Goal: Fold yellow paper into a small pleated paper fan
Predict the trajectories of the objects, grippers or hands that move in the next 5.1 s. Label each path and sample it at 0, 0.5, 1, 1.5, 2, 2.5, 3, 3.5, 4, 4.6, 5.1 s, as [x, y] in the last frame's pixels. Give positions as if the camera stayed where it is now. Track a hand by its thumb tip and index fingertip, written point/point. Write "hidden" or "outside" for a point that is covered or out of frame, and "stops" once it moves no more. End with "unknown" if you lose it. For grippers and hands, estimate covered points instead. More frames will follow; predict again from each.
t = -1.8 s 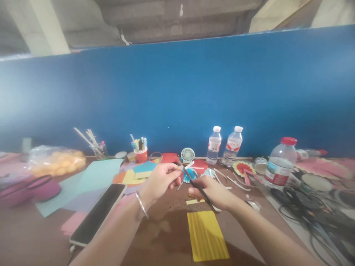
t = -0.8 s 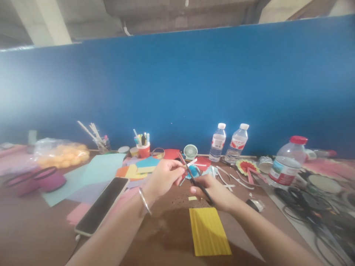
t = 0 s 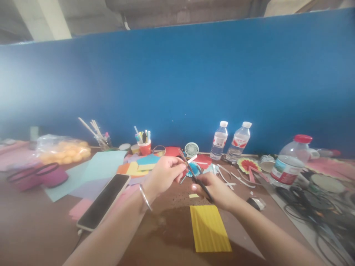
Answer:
black-handled scissors: [197, 180] [210, 170] [217, 174] [223, 179] stops
pale yellow adhesive paper strip: [184, 164] [185, 163] [193, 169] [200, 165] [197, 175] [193, 167] [197, 172] [198, 183] [197, 184] [195, 184] [196, 168]
white tape backing strip: hidden hidden hidden [201, 165] [208, 176] [196, 170] [209, 181] [212, 182] [215, 180] [213, 181] [206, 167]
left hand: [183, 167]/[184, 177] [185, 162]/[188, 169] [193, 169]/[189, 168] [193, 168]/[189, 167] [192, 172]/[190, 166] [188, 166]/[189, 170] [194, 169]/[194, 176] [194, 171]/[196, 178] [192, 173]/[197, 179] [191, 176]/[195, 181] [190, 170]/[192, 173]
right hand: [190, 187]/[203, 195] [211, 179]/[217, 176] [207, 166]/[205, 171] [213, 156]/[211, 162] [198, 174]/[200, 182] [197, 169]/[197, 175] [203, 175]/[196, 174] [205, 174]/[200, 179] [203, 175]/[200, 180] [202, 177]/[200, 181] [212, 165]/[212, 170]

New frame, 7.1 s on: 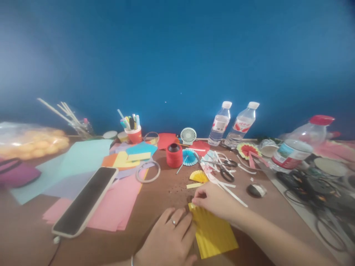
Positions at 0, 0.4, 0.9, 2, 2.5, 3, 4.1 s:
pleated yellow paper sheet: [213, 229] [214, 231] [217, 236] [218, 237] [218, 237] [218, 237] [208, 227]
left hand: [198, 256]/[198, 223] [194, 242]/[196, 223] [193, 239]/[196, 223] [196, 247]/[197, 223] [197, 247]/[197, 222] [197, 244]/[197, 221] [180, 203]/[184, 200]

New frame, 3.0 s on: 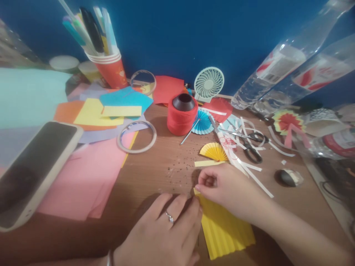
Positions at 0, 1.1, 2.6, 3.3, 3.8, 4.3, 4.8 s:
pleated yellow paper sheet: [224, 223] [219, 220] [204, 228] [205, 229] [205, 224] [200, 227] [204, 224]
pale yellow adhesive paper strip: [197, 191] [202, 189] [197, 196] [199, 197] [200, 198] [203, 192] [207, 194]
left hand: [202, 246]/[202, 212] [184, 195]/[189, 189] [182, 195]/[171, 211] [183, 197]/[175, 211] [183, 199]/[172, 215] [178, 196]/[171, 212] [182, 200]/[177, 213]
right hand: [201, 187]/[203, 192] [204, 182]/[205, 193] [203, 192]/[205, 198] [205, 193]/[203, 199] [205, 195]/[205, 202] [210, 188]/[210, 193] [212, 189]/[211, 187]

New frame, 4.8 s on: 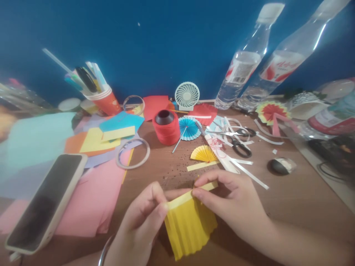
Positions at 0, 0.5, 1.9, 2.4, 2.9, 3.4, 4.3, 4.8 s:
pleated yellow paper sheet: [190, 222] [190, 216] [184, 225] [177, 230] [181, 231] [179, 225] [181, 227] [197, 248]
pale yellow adhesive paper strip: [191, 195] [192, 191] [178, 201] [174, 209] [178, 211] [176, 205] [177, 207] [190, 222]
left hand: [168, 204]/[165, 216] [168, 202]/[166, 215] [179, 203]/[178, 207] [177, 210]/[171, 223] [178, 213]/[169, 226] [175, 207]/[168, 221] [177, 211]/[172, 225] [185, 227]/[180, 189]
right hand: [197, 190]/[197, 188] [199, 185]/[199, 178] [194, 200]/[196, 206] [190, 206]/[198, 215] [191, 206]/[203, 211] [192, 203]/[196, 205] [192, 199]/[197, 203] [190, 226]/[194, 229]

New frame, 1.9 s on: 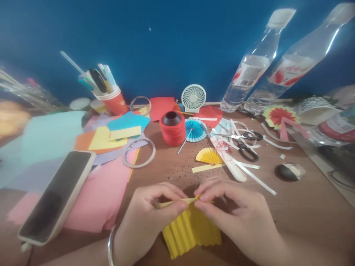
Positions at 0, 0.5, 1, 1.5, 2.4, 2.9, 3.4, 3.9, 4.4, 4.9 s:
pleated yellow paper sheet: [190, 225] [184, 230] [188, 232] [186, 226] [187, 227] [205, 249] [204, 258] [203, 259] [194, 240] [185, 226]
pale yellow adhesive paper strip: [184, 201] [181, 209] [185, 212] [183, 206] [183, 207] [198, 223] [198, 216] [200, 207] [205, 205] [189, 218]
left hand: [185, 203]/[184, 207] [183, 210]/[177, 223] [184, 214]/[176, 226] [181, 207]/[175, 221] [183, 211]/[178, 225] [192, 228]/[188, 189] [186, 222]/[182, 222] [181, 211]/[175, 213] [178, 202]/[170, 194] [180, 250]/[180, 224]
right hand: [201, 201]/[203, 207] [197, 207]/[205, 216] [198, 207]/[211, 213] [199, 205]/[203, 206] [199, 200]/[204, 204] [197, 227]/[202, 230] [198, 218]/[204, 217] [204, 210]/[217, 209] [205, 213]/[221, 203] [201, 230]/[210, 224]

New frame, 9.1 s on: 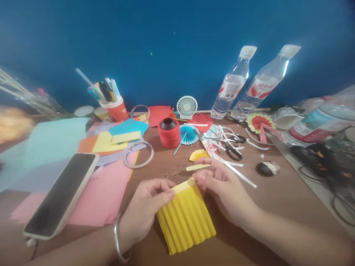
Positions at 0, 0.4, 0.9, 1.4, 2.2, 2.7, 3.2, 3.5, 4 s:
pleated yellow paper sheet: [185, 217] [188, 222] [189, 226] [208, 231] [200, 235] [200, 235] [200, 235] [200, 235] [192, 223]
pale yellow adhesive paper strip: [181, 188] [184, 190] [184, 192] [188, 201] [188, 208] [188, 208] [188, 208] [188, 208] [186, 197]
left hand: [176, 193]/[169, 204] [177, 196]/[172, 208] [178, 194]/[171, 205] [122, 183]/[128, 183] [47, 186]/[31, 167] [53, 219]/[55, 193] [19, 243]/[9, 213] [146, 255]/[157, 214] [175, 205]/[175, 201]
right hand: [199, 175]/[198, 164] [194, 189]/[195, 170] [204, 164]/[198, 162] [204, 187]/[207, 189] [203, 192]/[211, 196] [203, 192]/[211, 198] [204, 192]/[211, 198] [202, 198]/[203, 199] [210, 180]/[203, 176]

